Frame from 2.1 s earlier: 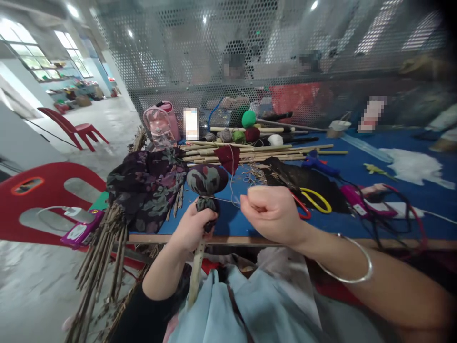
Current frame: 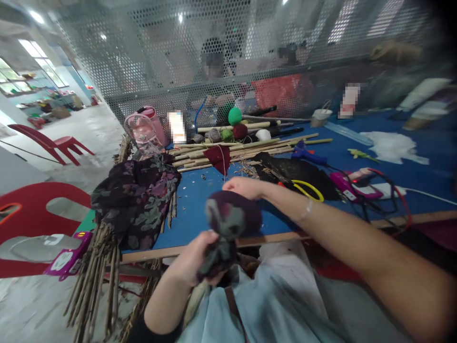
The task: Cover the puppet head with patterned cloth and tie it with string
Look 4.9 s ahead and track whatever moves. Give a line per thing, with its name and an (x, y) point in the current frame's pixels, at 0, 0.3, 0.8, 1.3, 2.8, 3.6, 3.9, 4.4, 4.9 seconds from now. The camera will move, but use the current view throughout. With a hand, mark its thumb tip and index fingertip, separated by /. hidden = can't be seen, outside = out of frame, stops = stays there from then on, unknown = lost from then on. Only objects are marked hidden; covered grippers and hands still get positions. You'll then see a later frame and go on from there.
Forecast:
puppet head in patterned cloth on a stick: (226, 236) (202, 212) (210, 222) (194, 178) (213, 203) (212, 206) (209, 203) (218, 203) (218, 204)
thin white string: (224, 169) (228, 169) (227, 174) (228, 196) (240, 175) stops
blue hot glue gun: (307, 153) (307, 153) (307, 153) (307, 153) (317, 174) (250, 135) (276, 159) (266, 215) (265, 215)
long bamboo stick: hidden hidden hidden hidden (231, 165) (226, 156) (230, 167) stops
left hand: (217, 227)/(228, 240) (212, 212)/(214, 232) (211, 223)/(218, 225) (194, 176)/(198, 181) (211, 201)/(218, 202) (210, 205)/(213, 205) (207, 202)/(212, 204) (216, 203)/(216, 207) (215, 203)/(214, 209)
right hand: (216, 199)/(232, 198) (210, 207)/(217, 215) (219, 210)/(231, 214) (214, 171)/(220, 176) (307, 183)/(301, 180) (245, 137)/(243, 139) (275, 160)/(262, 166) (267, 222)/(258, 207) (266, 224)/(258, 209)

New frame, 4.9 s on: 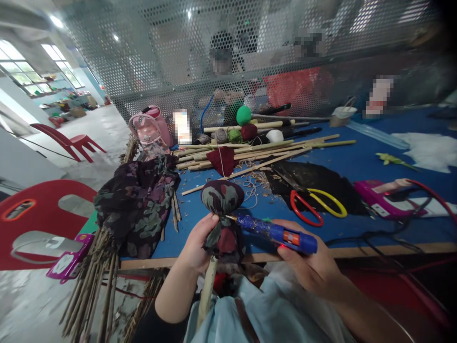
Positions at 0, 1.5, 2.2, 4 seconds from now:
puppet head in patterned cloth on a stick: (222, 218) (218, 229) (241, 265) (202, 221)
thin white string: (251, 191) (253, 192) (247, 192) (218, 230)
blue hot glue gun: (277, 233) (331, 160) stops
left hand: (219, 217)/(218, 222) (215, 225)/(221, 220) (237, 262)/(246, 254) (200, 224)/(200, 216)
right hand: (278, 245)/(269, 227) (238, 248)/(238, 250) (241, 229)/(250, 218) (242, 225)/(265, 240)

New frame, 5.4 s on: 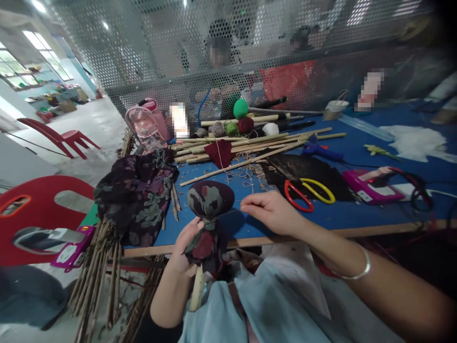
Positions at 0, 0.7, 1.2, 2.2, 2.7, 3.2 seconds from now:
puppet head in patterned cloth on a stick: (208, 222) (202, 216) (255, 264) (213, 210) (256, 232) (207, 219)
thin white string: (232, 212) (213, 212) (230, 191) (239, 201) (222, 156) (265, 219)
left hand: (206, 222)/(210, 219) (200, 219)/(204, 210) (254, 265)/(264, 250) (211, 209)/(215, 202) (251, 226)/(257, 226) (215, 222)/(221, 212)
right hand: (243, 209)/(241, 215) (230, 212)/(232, 217) (241, 223)/(248, 216) (244, 195)/(265, 204) (229, 214)/(242, 203) (238, 197)/(251, 203)

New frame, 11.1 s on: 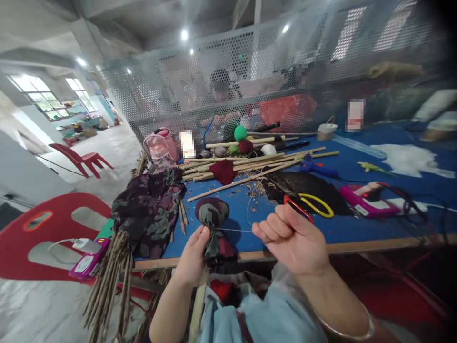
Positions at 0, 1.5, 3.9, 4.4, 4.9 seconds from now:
puppet head in patterned cloth on a stick: (214, 230) (219, 232) (213, 234) (223, 231) (247, 245)
thin white string: (237, 231) (236, 234) (229, 230) (249, 199) hidden
left hand: (209, 227)/(216, 222) (215, 228)/(217, 230) (207, 231)/(214, 245) (218, 230)/(223, 230) (241, 238)/(254, 230)
right hand: (282, 207)/(291, 231) (249, 227)/(272, 238) (239, 222)/(253, 235) (232, 215)/(245, 224) unknown

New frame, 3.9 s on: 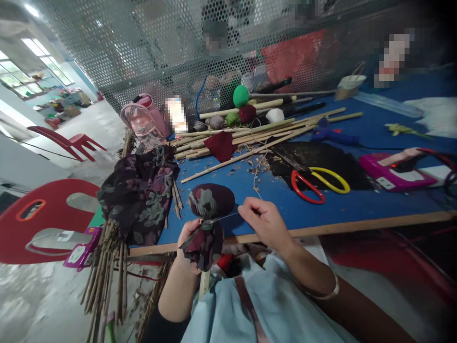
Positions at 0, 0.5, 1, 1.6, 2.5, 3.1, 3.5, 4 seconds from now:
puppet head in patterned cloth on a stick: (208, 223) (219, 223) (250, 245) (242, 227) (215, 215) (210, 213) (221, 207) (225, 203)
thin white string: (227, 216) (252, 180) hidden hidden hidden (263, 177) hidden hidden
left hand: (201, 221)/(209, 235) (213, 224)/(220, 219) (242, 239)/(259, 223) (240, 228)/(249, 215) (207, 209)/(221, 215) (205, 214)/(220, 222) (216, 204)/(228, 221) (196, 185)/(188, 178)
right hand: (239, 207)/(256, 221) (230, 202)/(246, 209) unknown

